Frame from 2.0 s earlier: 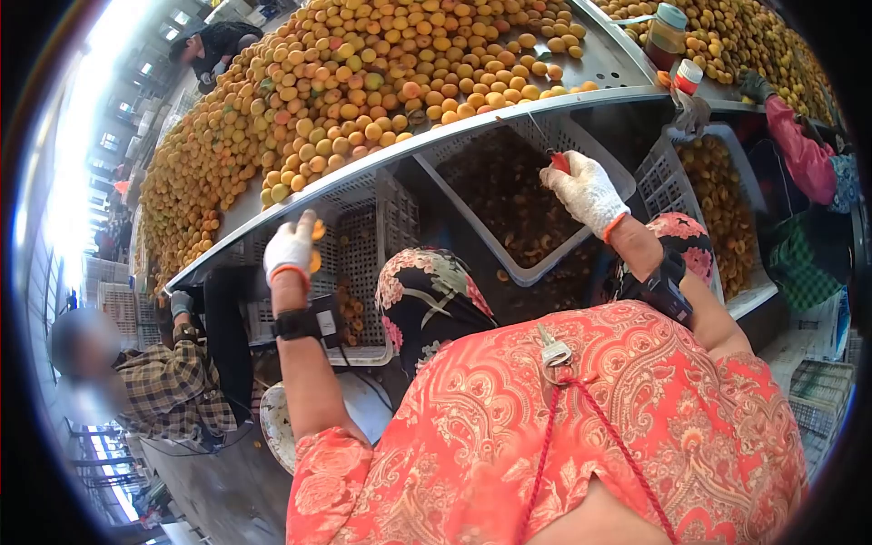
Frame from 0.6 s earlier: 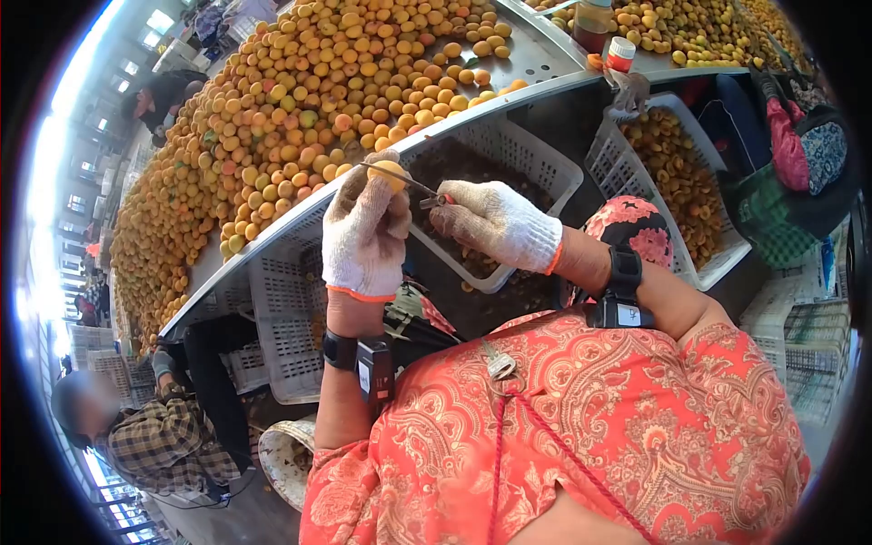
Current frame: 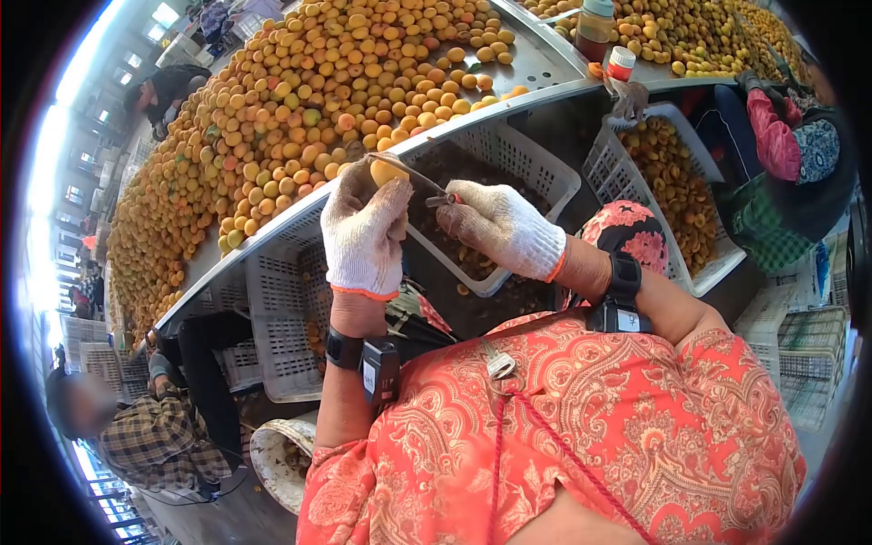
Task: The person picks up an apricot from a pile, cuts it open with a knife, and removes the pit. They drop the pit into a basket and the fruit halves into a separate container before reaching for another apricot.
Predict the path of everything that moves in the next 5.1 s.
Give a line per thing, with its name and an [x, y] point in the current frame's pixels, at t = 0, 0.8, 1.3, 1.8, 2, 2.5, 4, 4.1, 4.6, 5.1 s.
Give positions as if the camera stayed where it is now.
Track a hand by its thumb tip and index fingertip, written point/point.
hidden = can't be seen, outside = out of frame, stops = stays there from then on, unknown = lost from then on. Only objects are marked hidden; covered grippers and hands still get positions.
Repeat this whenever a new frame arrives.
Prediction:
red-handled knife: [439, 192] [430, 198] [439, 194] [449, 187] [440, 192] [444, 196] [492, 111] [494, 102] [472, 147] [466, 162]
apricot: [388, 172] [389, 166] [403, 159] [417, 162] [412, 162] [395, 162] [454, 179] [461, 174] [460, 184] [447, 208]
left hand: [398, 181]/[387, 158] [376, 164]/[387, 150] [372, 157]/[427, 163] [394, 155]/[423, 156] [393, 156]/[418, 160] [373, 158]/[404, 160] [436, 181]/[467, 196] [457, 188]/[478, 190] [470, 184]/[467, 188] [435, 181]/[452, 189]
right hand: [442, 212]/[449, 222] [428, 220]/[445, 211] [434, 211]/[448, 206] [440, 210]/[445, 200] [439, 210]/[445, 205] [442, 216]/[447, 209] [476, 133]/[465, 139] [478, 133]/[471, 137] [465, 162]/[461, 166] [459, 189]/[453, 183]

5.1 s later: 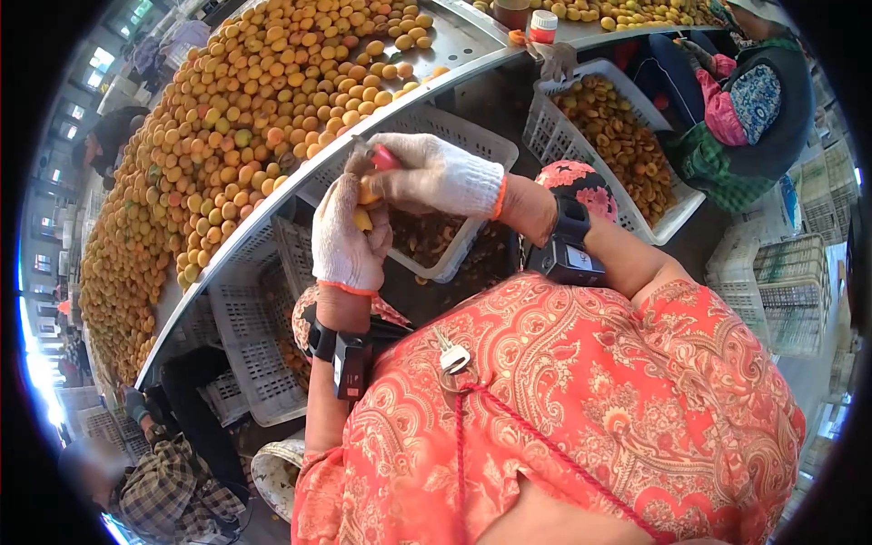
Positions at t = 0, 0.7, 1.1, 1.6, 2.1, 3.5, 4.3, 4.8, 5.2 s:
red-handled knife: [373, 153] [383, 138] [369, 166] [389, 149] [399, 133] [365, 173] [373, 170] [381, 152] [382, 123]
apricot: [364, 202] [354, 178] [312, 207] hidden hidden hidden hidden hidden hidden
apricot: hidden hidden hidden hidden [267, 162] [309, 154] [334, 151] [308, 168] [335, 163]
left hand: [348, 178]/[368, 182] [342, 178]/[358, 181] [302, 212]/[304, 221] [244, 192]/[252, 191] [278, 163]/[280, 153] [316, 156]/[313, 135] [305, 152]/[337, 134] [317, 164]/[318, 153] [376, 173]/[377, 142]
right hand: [370, 181]/[365, 176] [372, 144]/[378, 161] [381, 188]/[387, 181] [393, 173]/[399, 173] [399, 153]/[405, 163] [375, 196]/[386, 199] [372, 192]/[383, 179] [372, 181]/[395, 181] [371, 161]/[368, 165]

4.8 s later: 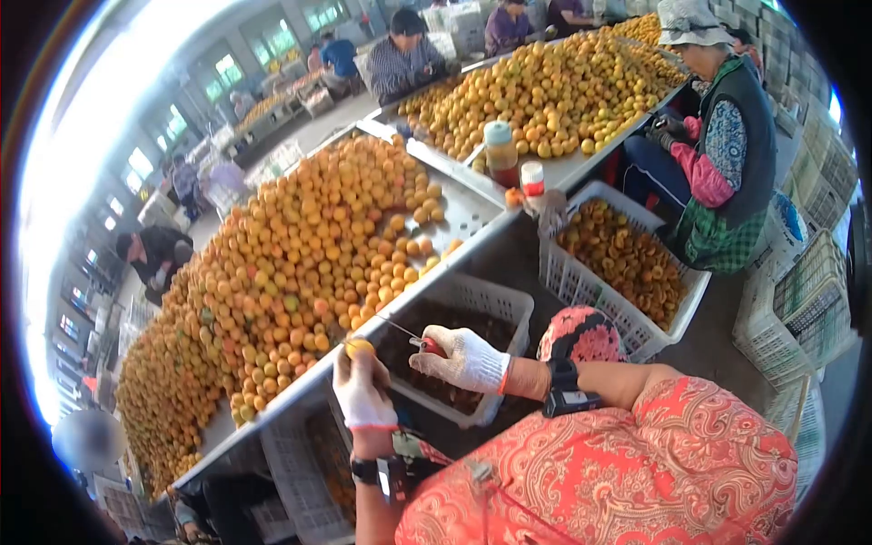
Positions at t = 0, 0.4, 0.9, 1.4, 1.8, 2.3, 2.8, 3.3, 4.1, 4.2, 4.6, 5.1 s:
red-handled knife: [416, 338] [414, 319] [438, 287] [431, 303] [417, 335] [424, 318] [425, 330] [428, 313] [413, 355] stops
apricot: [360, 350] [382, 348] [413, 345] [422, 339] [410, 374] [384, 374] hidden hidden hidden hidden hidden hidden
apricot: hidden hidden hidden hidden hidden hidden hidden [320, 331] [376, 350] [378, 348] [381, 344] [387, 341]
left hand: [368, 348]/[367, 338] [414, 358]/[412, 332] [386, 350]/[402, 339] [434, 349]/[429, 346] [406, 349]/[414, 352] [366, 371]/[376, 371] [314, 349]/[307, 345] [326, 334]/[322, 325] [383, 359]/[373, 333] [384, 356]/[373, 330] [372, 346]/[373, 324] [375, 343]/[397, 334]
right hand: [412, 362]/[429, 358] [409, 350]/[407, 351] [426, 311]/[422, 319] [424, 324]/[421, 336] [418, 353]/[412, 338] [430, 338]/[430, 337] [432, 348]/[437, 339] [432, 333]/[438, 335] [416, 373]/[423, 372] [416, 373]/[424, 370] [409, 373]/[416, 363] [417, 372]/[411, 354]

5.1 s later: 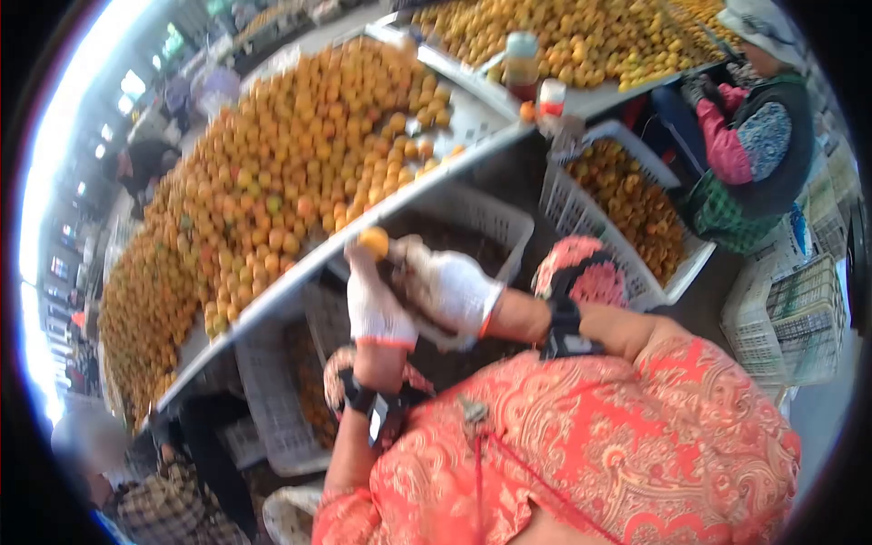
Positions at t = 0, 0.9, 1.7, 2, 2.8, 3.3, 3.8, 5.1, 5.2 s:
red-handled knife: [401, 253] [405, 220] [393, 235] [438, 171] [414, 211] [401, 249] [419, 230] [432, 239] [435, 243]
apricot: [372, 243] hidden hidden [409, 245] [413, 266] [404, 272] [396, 278] hidden hidden
left hand: [358, 243]/[385, 236] [397, 244]/[411, 228] [384, 245]/[409, 240] [355, 246]/[397, 244] [407, 246]/[420, 260] [389, 256]/[407, 276] [383, 275]/[397, 282] [226, 386]/[222, 372] [238, 463]/[234, 454]
right hand: [402, 282]/[398, 260] [405, 237]/[409, 222] [396, 247]/[409, 242] [426, 192]/[423, 218] [407, 229]/[401, 233] [407, 274]/[403, 256] [418, 257]/[417, 260] [434, 256]/[430, 258] [435, 259]/[433, 261]

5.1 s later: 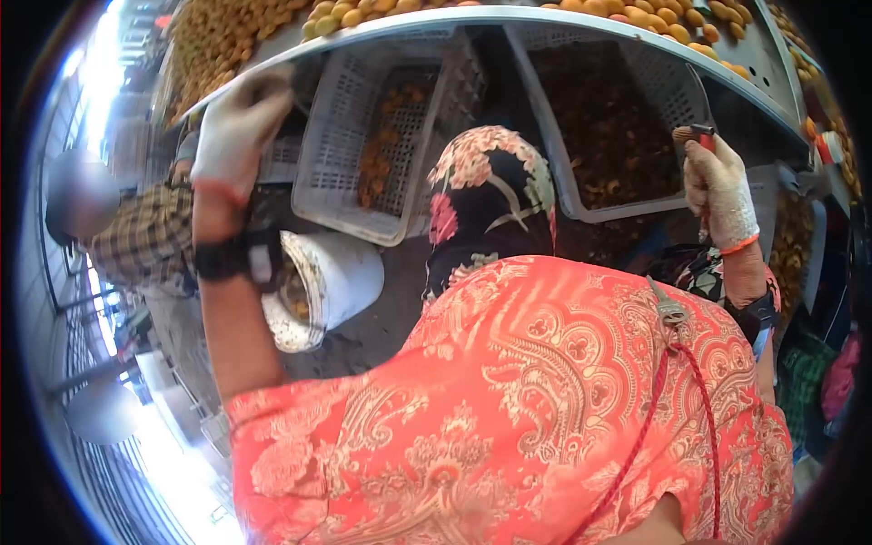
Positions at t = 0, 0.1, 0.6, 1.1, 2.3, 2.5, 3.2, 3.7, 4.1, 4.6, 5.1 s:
red-handled knife: [704, 128] [703, 134] [690, 148] [719, 133] [782, 181] [762, 177] [742, 174] [723, 168] [707, 159] [722, 163] [724, 155]
apricot: hidden hidden hidden hidden [743, 97] [752, 99] [751, 105] [732, 94] [715, 96] [722, 106] [700, 83]
left hand: [290, 94]/[296, 73] [248, 207]/[249, 191] [245, 277]/[237, 267] outside [748, 132]/[738, 63] [763, 131]/[745, 59] [762, 145]/[752, 80] [731, 59]/[741, 82] [708, 48]/[719, 58] [716, 71]/[732, 107] [693, 55]/[706, 83]
right hand: [693, 144]/[681, 138] [691, 148]/[680, 143] [679, 163]/[673, 161] [707, 148]/[699, 147] [770, 221]/[752, 220] [753, 219]/[736, 212] [732, 211]/[715, 206] [714, 198]/[708, 189] [696, 186]/[705, 181] [712, 184]/[714, 139] [717, 176]/[721, 164]

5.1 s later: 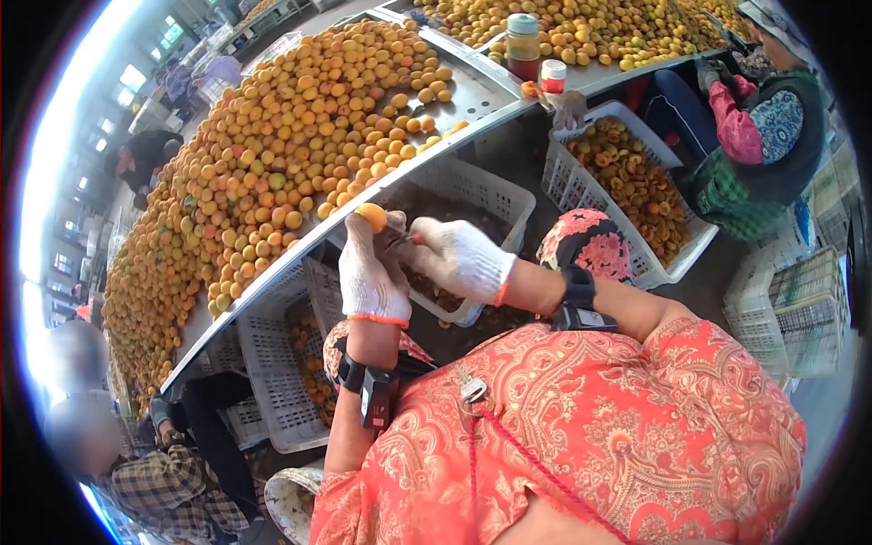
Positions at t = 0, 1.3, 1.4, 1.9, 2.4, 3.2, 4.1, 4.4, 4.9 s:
red-handled knife: [406, 234] [388, 230] [382, 216] [411, 197] [397, 213] [395, 221] [443, 185] [405, 232] [415, 212]
apricot: [369, 218] [393, 229] [395, 229] hidden hidden hidden [423, 236] [401, 258] [336, 268]
left hand: [349, 215]/[378, 210] [380, 218]/[406, 213] [369, 220]/[398, 212] [387, 219]/[408, 231] [379, 223]/[405, 232] [379, 228]/[406, 244] [403, 225]/[424, 241] [389, 235]/[404, 239] [322, 267]/[332, 265]
right hand: [409, 249]/[414, 237] [391, 250]/[404, 229] [387, 244]/[405, 219] [409, 220]/[410, 217] [405, 242]/[398, 225] [406, 255]/[401, 235] [427, 206]/[430, 208] [419, 249]/[409, 222] [415, 243]/[412, 238]

